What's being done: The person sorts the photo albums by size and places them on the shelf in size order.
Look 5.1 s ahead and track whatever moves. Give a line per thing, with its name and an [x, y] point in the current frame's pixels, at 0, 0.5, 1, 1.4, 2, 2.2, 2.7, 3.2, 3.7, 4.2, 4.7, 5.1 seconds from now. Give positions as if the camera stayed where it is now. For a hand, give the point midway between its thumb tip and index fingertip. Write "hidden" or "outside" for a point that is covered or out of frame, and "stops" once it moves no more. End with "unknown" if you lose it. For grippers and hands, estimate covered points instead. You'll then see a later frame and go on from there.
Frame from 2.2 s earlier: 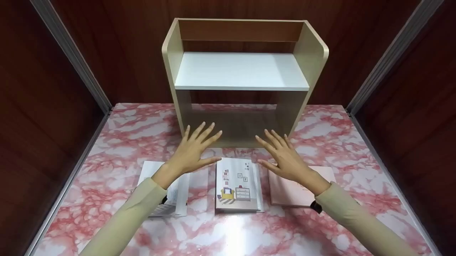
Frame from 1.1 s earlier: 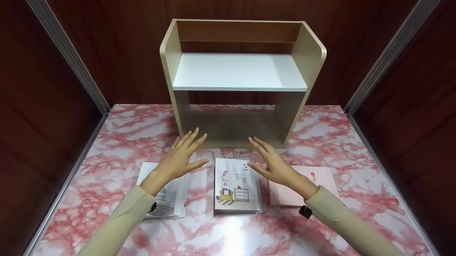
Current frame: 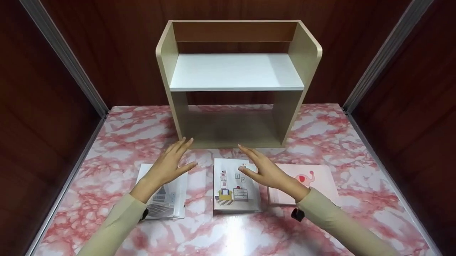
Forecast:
left hand: [199, 149] [194, 151] [190, 154] [187, 155] [183, 156] [181, 155] [173, 157] [171, 156] [165, 160] [160, 163] [154, 168] [153, 172]
right hand: [242, 155] [237, 159] [231, 161] [228, 163] [223, 165] [221, 166] [217, 168] [214, 167] [208, 171] [204, 176] [200, 180] [198, 182]

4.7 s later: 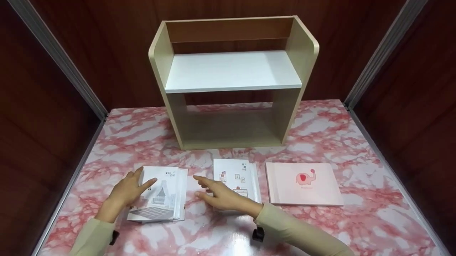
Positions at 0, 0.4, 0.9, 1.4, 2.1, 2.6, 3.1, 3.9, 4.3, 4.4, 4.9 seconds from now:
left hand: [153, 170] [152, 174] [149, 177] [147, 181] [147, 183] [147, 184] [149, 185] stops
right hand: [198, 182] [196, 184] [193, 188] [191, 191] [187, 196] stops

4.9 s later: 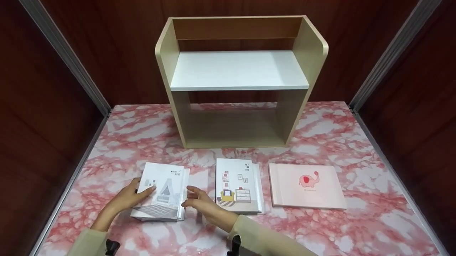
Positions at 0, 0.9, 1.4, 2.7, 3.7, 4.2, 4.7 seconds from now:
white photo album with canopy crib illustration: [163, 191] [162, 191] [166, 185] [173, 174] [178, 165] [180, 161] [181, 159]
left hand: [153, 181] [153, 189] [153, 186] [157, 181] [161, 175] [163, 172] [163, 170]
right hand: [187, 194] [186, 196] [192, 189] [198, 181] [204, 173] [206, 170] [209, 168]

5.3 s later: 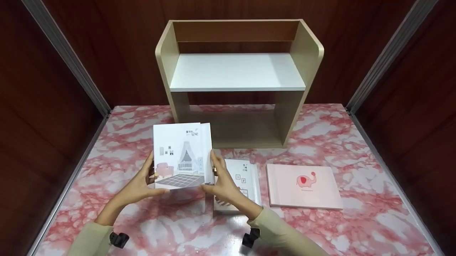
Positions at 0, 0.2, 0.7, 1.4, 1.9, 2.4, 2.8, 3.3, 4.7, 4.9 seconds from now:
white photo album with canopy crib illustration: [182, 156] [183, 155] [185, 152] [187, 148] [189, 146] [190, 145] [190, 143] [193, 139] [194, 130] [194, 129]
left hand: [165, 167] [165, 166] [167, 163] [169, 161] [171, 158] [172, 157] [172, 155] [174, 152] [175, 145] [175, 144]
right hand: [210, 166] [211, 164] [212, 163] [214, 159] [216, 157] [218, 156] [218, 154] [220, 150] [222, 143] [222, 142]

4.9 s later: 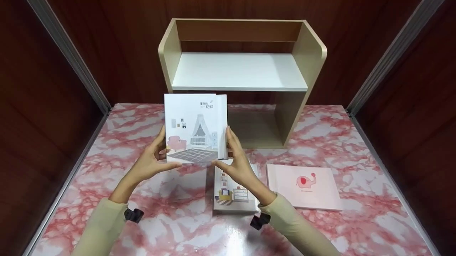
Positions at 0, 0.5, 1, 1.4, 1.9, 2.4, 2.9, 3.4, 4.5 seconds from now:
white photo album with canopy crib illustration: [196, 128] [197, 125] [198, 122] [200, 120] [202, 117] [202, 115] [203, 114] [203, 113] [203, 108]
left hand: [176, 142] [178, 139] [179, 137] [180, 134] [182, 131] [183, 128] [183, 127] [182, 126] [179, 121]
right hand: [223, 142] [225, 140] [226, 137] [227, 135] [229, 133] [228, 132] [225, 131] [226, 131] [227, 128]

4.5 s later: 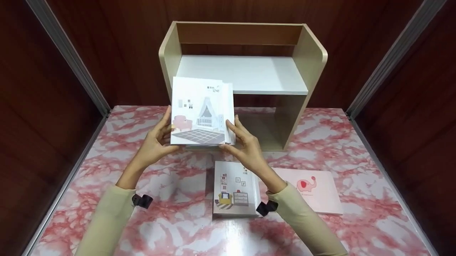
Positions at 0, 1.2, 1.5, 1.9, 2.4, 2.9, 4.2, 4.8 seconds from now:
white photo album with canopy crib illustration: [203, 112] [203, 106] [203, 105] [203, 104] [203, 102] [203, 99] [203, 95] [204, 92]
left hand: [179, 124] [180, 119] [180, 118] [181, 116] [181, 114] [182, 111] [181, 105] [182, 102]
right hand: [228, 132] [229, 126] [229, 125] [230, 123] [230, 120] [231, 118] [230, 111] [230, 108]

